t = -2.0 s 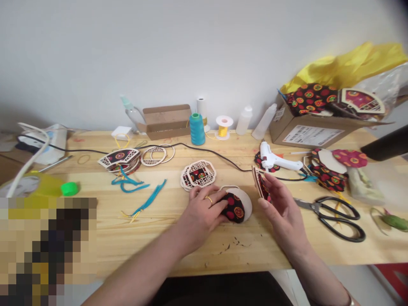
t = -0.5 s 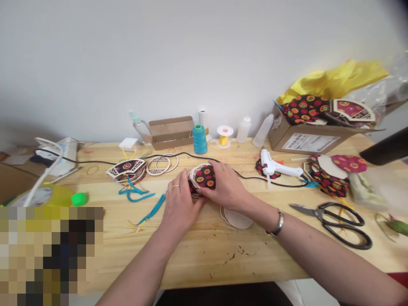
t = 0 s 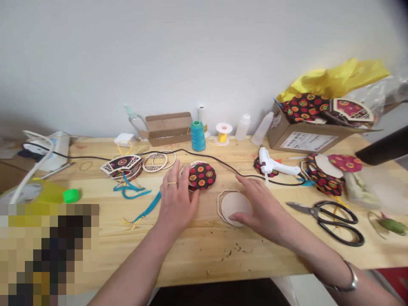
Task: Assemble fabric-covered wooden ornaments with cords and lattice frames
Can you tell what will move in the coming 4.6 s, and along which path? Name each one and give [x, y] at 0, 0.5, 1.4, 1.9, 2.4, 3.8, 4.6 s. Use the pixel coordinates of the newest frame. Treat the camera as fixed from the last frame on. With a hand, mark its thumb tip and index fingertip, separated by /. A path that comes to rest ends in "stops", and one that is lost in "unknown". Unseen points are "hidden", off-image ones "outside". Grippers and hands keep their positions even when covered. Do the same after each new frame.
round wooden disc: [236, 207] [238, 212] [233, 207] [232, 207] [228, 207] [228, 204] [233, 203]
left hand: [197, 187]/[191, 166] [215, 203]/[221, 190] [210, 198]/[214, 190] [210, 197]/[213, 191] [210, 197]/[212, 191] [216, 197]/[214, 187] [224, 202]/[224, 192]
right hand: [233, 212]/[234, 176] [236, 226]/[237, 192] [231, 224]/[234, 190] [230, 221]/[233, 188] [227, 223]/[229, 189] [238, 197]/[229, 197] [240, 198]/[236, 201]

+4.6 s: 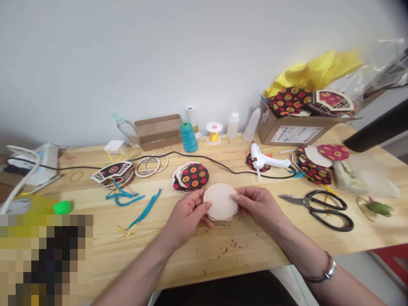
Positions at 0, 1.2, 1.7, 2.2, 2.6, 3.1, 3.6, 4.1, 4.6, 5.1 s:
black patterned fabric piece: [194, 175] [194, 175] [194, 175] [194, 175] [194, 175] [194, 175] [194, 175] [194, 175] [194, 178] [211, 172]
round wooden disc: [221, 201] [222, 203] [222, 203] [219, 200] [218, 201] [254, 174] [313, 165] stops
thin scalloped wooden ring: [219, 206] [220, 204] [220, 205] [218, 202] [216, 201] [218, 206] [219, 215] stops
octagonal wooden lattice frame: [187, 175] [187, 175] [187, 175] [187, 175] [187, 175] [187, 175] [187, 175] [187, 175] [188, 178] [207, 171]
left hand: [216, 201]/[217, 191] [215, 202]/[217, 197] [218, 204]/[217, 196] [216, 200]/[213, 197] [214, 199]/[211, 202] [211, 197]/[209, 202] [213, 201]/[213, 206] [216, 203]/[213, 212] [217, 206]/[214, 214] [216, 204]/[216, 210]
right hand: [231, 195]/[229, 199] [229, 198]/[228, 199] [230, 198]/[227, 195] [230, 201]/[226, 186] [233, 202]/[227, 187] [266, 176]/[264, 177] [307, 155]/[298, 155] [198, 174]/[200, 172] [203, 167]/[201, 169] [219, 160]/[216, 162]

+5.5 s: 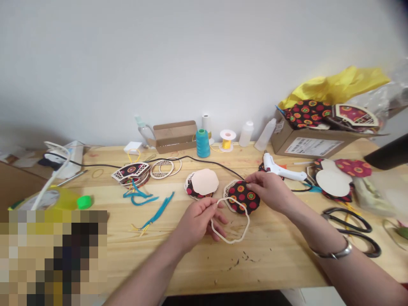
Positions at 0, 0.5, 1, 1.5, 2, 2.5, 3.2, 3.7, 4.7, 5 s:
black patterned fabric piece: [244, 196] [230, 209] [230, 209] [230, 209] [230, 209] [230, 209] [211, 177] [217, 173] stops
black patterned fabric piece: [194, 190] [194, 190] [194, 190] [220, 180] [249, 180] [263, 190] [224, 173] [265, 170] [231, 199] [219, 189]
thin scalloped wooden ring: [230, 220] [231, 229] [232, 231] [242, 246] [232, 222] [230, 224] [221, 209] [233, 223] [239, 230] [239, 230]
scalloped wooden backing plate: [205, 181] [205, 181] [202, 181] [225, 169] [242, 173] [260, 180] [216, 172] [251, 174] [245, 182] [246, 185]
octagonal wooden lattice frame: [236, 195] [222, 202] stops
stack of lattice ornament panels: [196, 184] [196, 184] [196, 184] [196, 184] [196, 184] [196, 184] [189, 172] stops
left hand: [223, 202]/[223, 207] [227, 210]/[226, 216] [223, 213]/[228, 216] [235, 222]/[235, 230] [229, 204]/[223, 212] [224, 205]/[220, 212] [216, 195]/[212, 202] [227, 205]/[227, 213] [229, 195]/[221, 196] [214, 186]/[210, 181]
right hand: [248, 184]/[243, 185] [234, 181]/[229, 179] [201, 195]/[201, 172] [224, 178]/[227, 154] [251, 175]/[235, 168] [261, 182]/[243, 177] [224, 164]/[213, 173] [266, 159]/[246, 166] [244, 196]/[243, 168] [246, 198]/[245, 169]

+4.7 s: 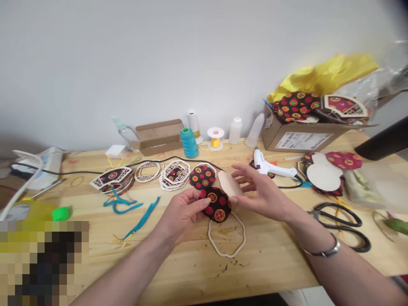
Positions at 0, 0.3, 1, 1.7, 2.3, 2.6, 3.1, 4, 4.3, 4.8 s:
black patterned fabric piece: [215, 204] [204, 193] [191, 180] [204, 193] [220, 203] [221, 198] [222, 196] [244, 171] [324, 148] [312, 158]
thin scalloped wooden ring: [226, 235] [226, 235] [226, 235] [232, 218] [230, 215] stops
scalloped wooden backing plate: [229, 184] [231, 187] [192, 223] [196, 228] stops
left hand: [214, 199]/[206, 200] [200, 190]/[196, 184] [185, 180]/[186, 170] [203, 192]/[206, 181] [210, 195]/[218, 199] [216, 202]/[218, 197] [214, 209]/[219, 198] [209, 202]/[210, 200] [200, 191]/[201, 192] [213, 202]/[213, 192]
right hand: [230, 199]/[230, 169] [234, 200]/[233, 169] [199, 252]/[192, 199] [232, 198]/[233, 203] [223, 193]/[225, 196] [226, 189]/[228, 192] [227, 186]/[229, 190] [248, 170]/[247, 174] [334, 148]/[335, 149] [269, 156]/[266, 148]

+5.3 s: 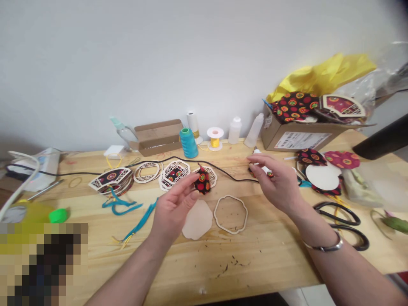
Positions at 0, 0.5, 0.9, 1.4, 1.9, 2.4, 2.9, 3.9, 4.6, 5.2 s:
black patterned fabric piece: [202, 180] [223, 196] [220, 199] [182, 182] [203, 193] [221, 199] [214, 205] [217, 209] stops
octagonal wooden lattice frame: [205, 177] [205, 177] [205, 177] [208, 188] [203, 170] stops
left hand: [199, 191]/[198, 176] [206, 195]/[211, 181] [216, 201]/[217, 190] [171, 181]/[173, 167] [197, 189]/[202, 178] [224, 191]/[224, 185] [222, 194]/[223, 190] [219, 197]/[226, 191] [221, 199]/[229, 200] [222, 195]/[223, 192]
right hand: [253, 166]/[247, 161] [227, 192]/[223, 192] [225, 194]/[224, 198] [221, 195]/[212, 195] [212, 172]/[207, 181] [220, 184]/[221, 188] [222, 188]/[223, 189] [224, 195]/[220, 195] [229, 190]/[223, 194] [223, 191]/[219, 193]

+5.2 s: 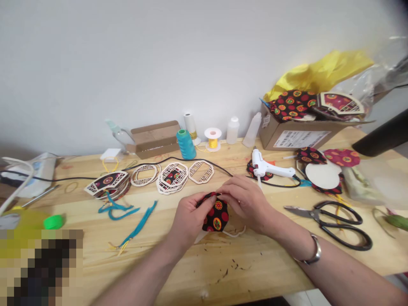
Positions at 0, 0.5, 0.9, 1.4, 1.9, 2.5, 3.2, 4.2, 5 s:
left hand: [220, 197]/[221, 194] [220, 200]/[228, 198] [220, 198]/[223, 199] [218, 196]/[221, 195] [220, 198]/[224, 192] [220, 202]/[228, 196] [214, 191]/[217, 192] [217, 193]/[220, 194] [223, 202]/[224, 198]
right hand: [221, 193]/[217, 195] [225, 197]/[220, 201] [234, 176]/[232, 183] [227, 186]/[222, 189] [224, 191]/[218, 195] [227, 197]/[219, 201] [230, 180]/[232, 190] [230, 212]/[248, 226] [226, 189]/[229, 196]

